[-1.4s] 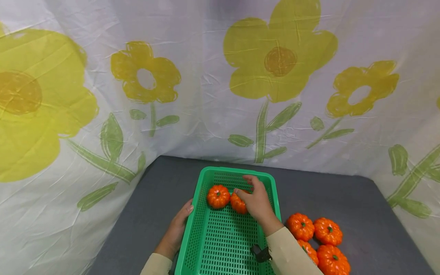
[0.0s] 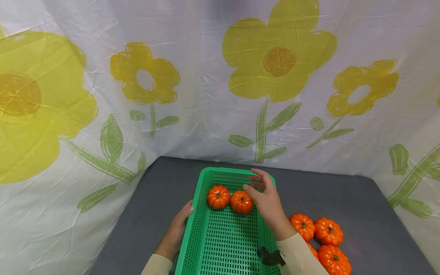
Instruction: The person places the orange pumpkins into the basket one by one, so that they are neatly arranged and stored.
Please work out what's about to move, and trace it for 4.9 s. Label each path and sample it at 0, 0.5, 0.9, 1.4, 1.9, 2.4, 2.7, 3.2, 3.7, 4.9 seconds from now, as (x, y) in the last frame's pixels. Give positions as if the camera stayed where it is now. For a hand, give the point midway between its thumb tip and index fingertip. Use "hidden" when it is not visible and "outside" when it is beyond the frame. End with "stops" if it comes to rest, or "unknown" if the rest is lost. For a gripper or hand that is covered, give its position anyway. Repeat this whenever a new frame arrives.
right hand: (244, 176) (258, 175) (271, 175) (284, 177) (300, 182) (313, 187) (321, 192) (328, 203) (326, 219) (331, 221)

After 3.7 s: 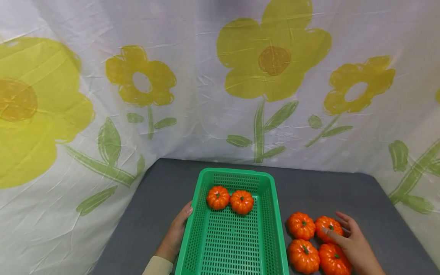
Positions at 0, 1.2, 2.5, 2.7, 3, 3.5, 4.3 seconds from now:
small orange pumpkin: (329, 230) (333, 228) (335, 219) (333, 218) (331, 216) (327, 215) (315, 211)
right hand: (326, 217) (331, 220) (334, 208) (332, 207) (330, 206) (325, 205) (313, 201)

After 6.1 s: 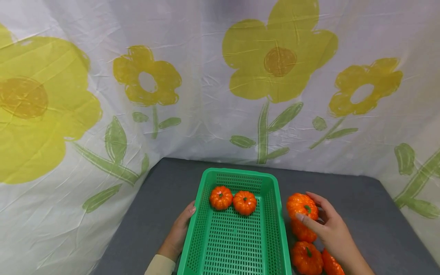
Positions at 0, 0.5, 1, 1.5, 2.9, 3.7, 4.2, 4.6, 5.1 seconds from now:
small orange pumpkin: (302, 209) (294, 208) (281, 209) (265, 210) (236, 207) (221, 210) (214, 206) (211, 208) (214, 211)
right hand: (297, 201) (288, 200) (276, 202) (259, 203) (229, 201) (214, 203) (207, 200) (205, 202) (206, 206)

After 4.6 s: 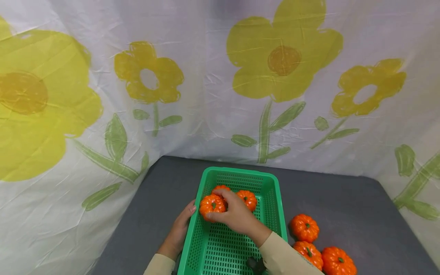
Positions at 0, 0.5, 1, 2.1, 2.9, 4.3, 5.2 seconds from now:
small orange pumpkin: (212, 208) (214, 210) (215, 217) (217, 221) stops
right hand: (206, 201) (206, 205) (207, 211) (210, 217) (209, 210) (235, 190) (253, 193)

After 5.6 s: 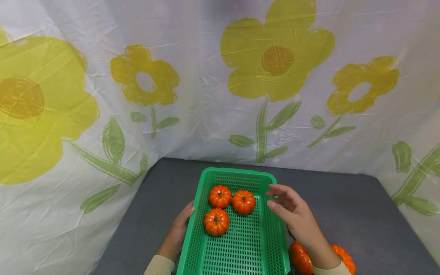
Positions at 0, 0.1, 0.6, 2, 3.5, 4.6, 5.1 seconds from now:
right hand: (264, 193) (268, 193) (286, 203) (338, 231) (331, 247) (334, 250) (339, 242)

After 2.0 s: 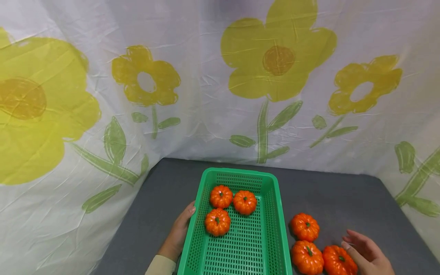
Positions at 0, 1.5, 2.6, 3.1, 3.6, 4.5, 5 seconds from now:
large orange pumpkin: (339, 261) (341, 264) (345, 263) (348, 256) (344, 246) (325, 236) (319, 232)
right hand: (341, 232) (333, 248) (336, 251) (341, 243) (339, 232) (319, 226) (312, 224)

